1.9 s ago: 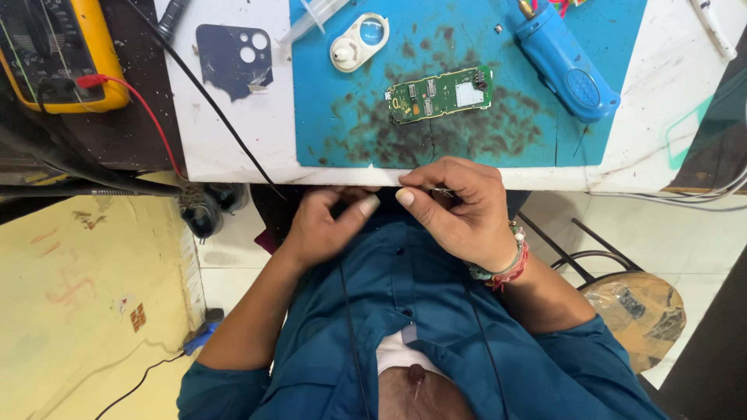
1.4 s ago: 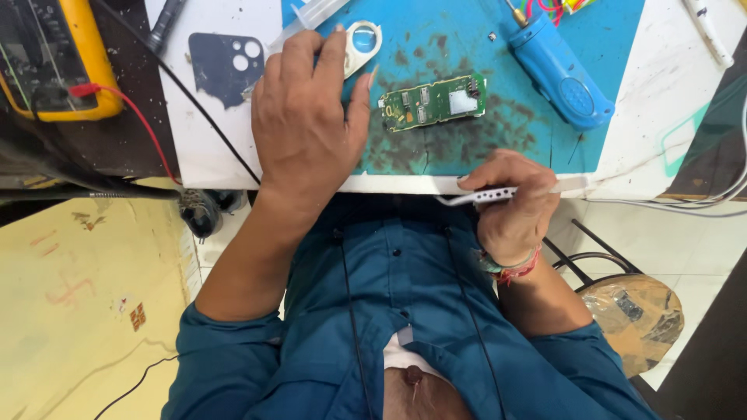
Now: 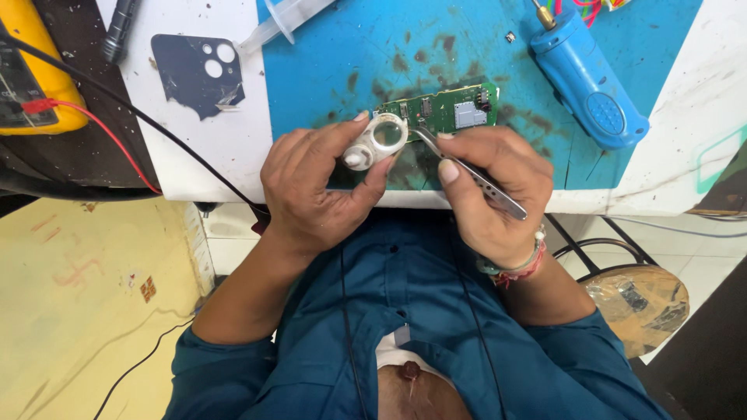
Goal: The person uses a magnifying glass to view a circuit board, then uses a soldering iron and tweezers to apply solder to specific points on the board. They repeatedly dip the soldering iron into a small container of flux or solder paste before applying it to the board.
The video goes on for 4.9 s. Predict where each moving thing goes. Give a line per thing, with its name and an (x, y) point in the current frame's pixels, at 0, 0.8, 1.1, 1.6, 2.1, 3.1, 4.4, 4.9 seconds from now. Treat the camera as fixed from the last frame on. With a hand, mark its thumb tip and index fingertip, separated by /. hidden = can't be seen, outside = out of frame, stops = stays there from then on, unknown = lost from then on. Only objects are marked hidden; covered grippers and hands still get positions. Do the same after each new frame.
perforated metal tweezers: (473, 175) (456, 165) (453, 163) (453, 165) (450, 167) (448, 164) (449, 175) (449, 175)
right hand: (451, 163)/(450, 142) (429, 153)/(441, 144) (427, 153)/(439, 144) (424, 152)/(435, 145) (423, 156)/(432, 147) (420, 149)/(432, 143) (421, 166)/(428, 153) (421, 169)/(430, 155)

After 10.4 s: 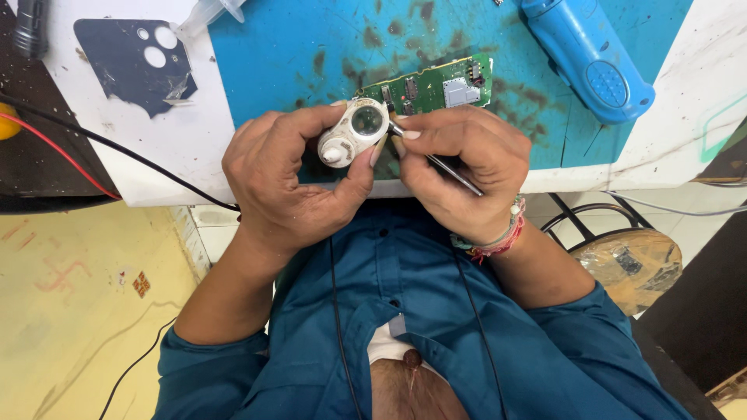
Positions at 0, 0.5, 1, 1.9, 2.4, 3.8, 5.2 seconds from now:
perforated metal tweezers: (434, 160) (433, 165) (434, 163) (436, 156) (435, 145) stops
right hand: (404, 154)/(416, 140) (403, 154)/(415, 143) (403, 156)/(415, 141) (408, 143)/(420, 133) (410, 135)/(420, 108) (404, 140)/(411, 111) (402, 137)/(407, 110)

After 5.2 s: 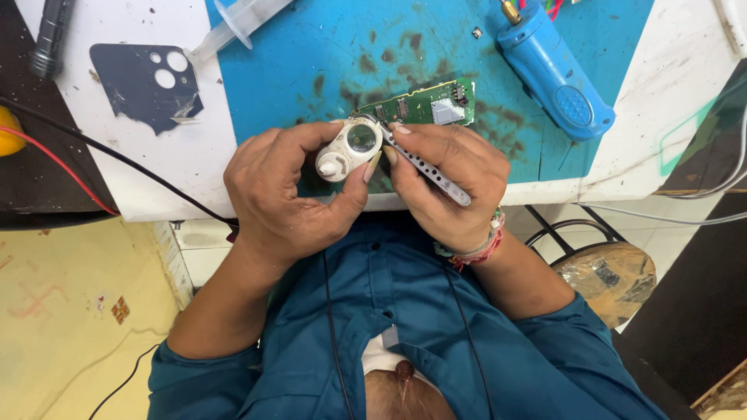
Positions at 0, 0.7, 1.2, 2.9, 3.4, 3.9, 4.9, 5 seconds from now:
white magnifying loupe: (348, 149) (347, 150) (349, 148) (370, 156) (386, 274) (267, 66) (273, 64) (273, 64)
perforated metal tweezers: (424, 167) (420, 164) (425, 165) hidden outside stops
dark-handled soldering iron: hidden hidden hidden hidden (579, 217) (521, 244) (497, 250) (530, 236)
left hand: (368, 164)/(339, 131) (370, 166)/(342, 132) (372, 164)/(341, 132) (366, 187)/(340, 149) (369, 314)/(378, 265) (285, 108)/(240, 63) (292, 121)/(251, 72) (293, 118)/(247, 72)
right hand: (395, 156)/(400, 132) (395, 156)/(400, 134) (396, 154)/(401, 132) (186, 35)/(191, 3) (589, 201)/(589, 187) (510, 228)/(506, 230) (486, 230)/(484, 222) (513, 213)/(515, 218)

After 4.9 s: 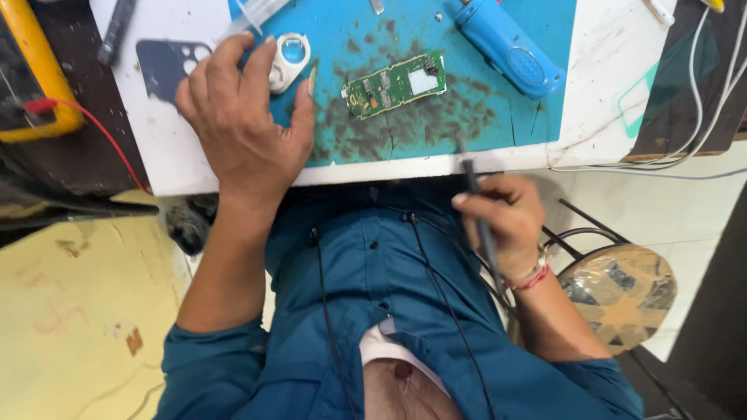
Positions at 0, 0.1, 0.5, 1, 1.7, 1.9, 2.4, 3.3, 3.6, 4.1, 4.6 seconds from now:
dark-handled soldering iron: (481, 222) (505, 201) (466, 211) (520, 193) (472, 183) (447, 182) (420, 165) (416, 165) stops
left hand: (299, 100)/(269, 61) (300, 98)/(267, 61) (303, 96)/(267, 56) (299, 96)/(266, 53) (329, 128)/(327, 107) (333, 130)/(329, 108) (334, 127)/(331, 111) stops
right hand: (470, 206)/(466, 195) (490, 184)/(490, 184) (461, 210)/(466, 198) (527, 180)/(510, 178) (469, 201)/(478, 168) (427, 163)/(439, 148) (389, 147)/(400, 134) (383, 148)/(393, 135) stops

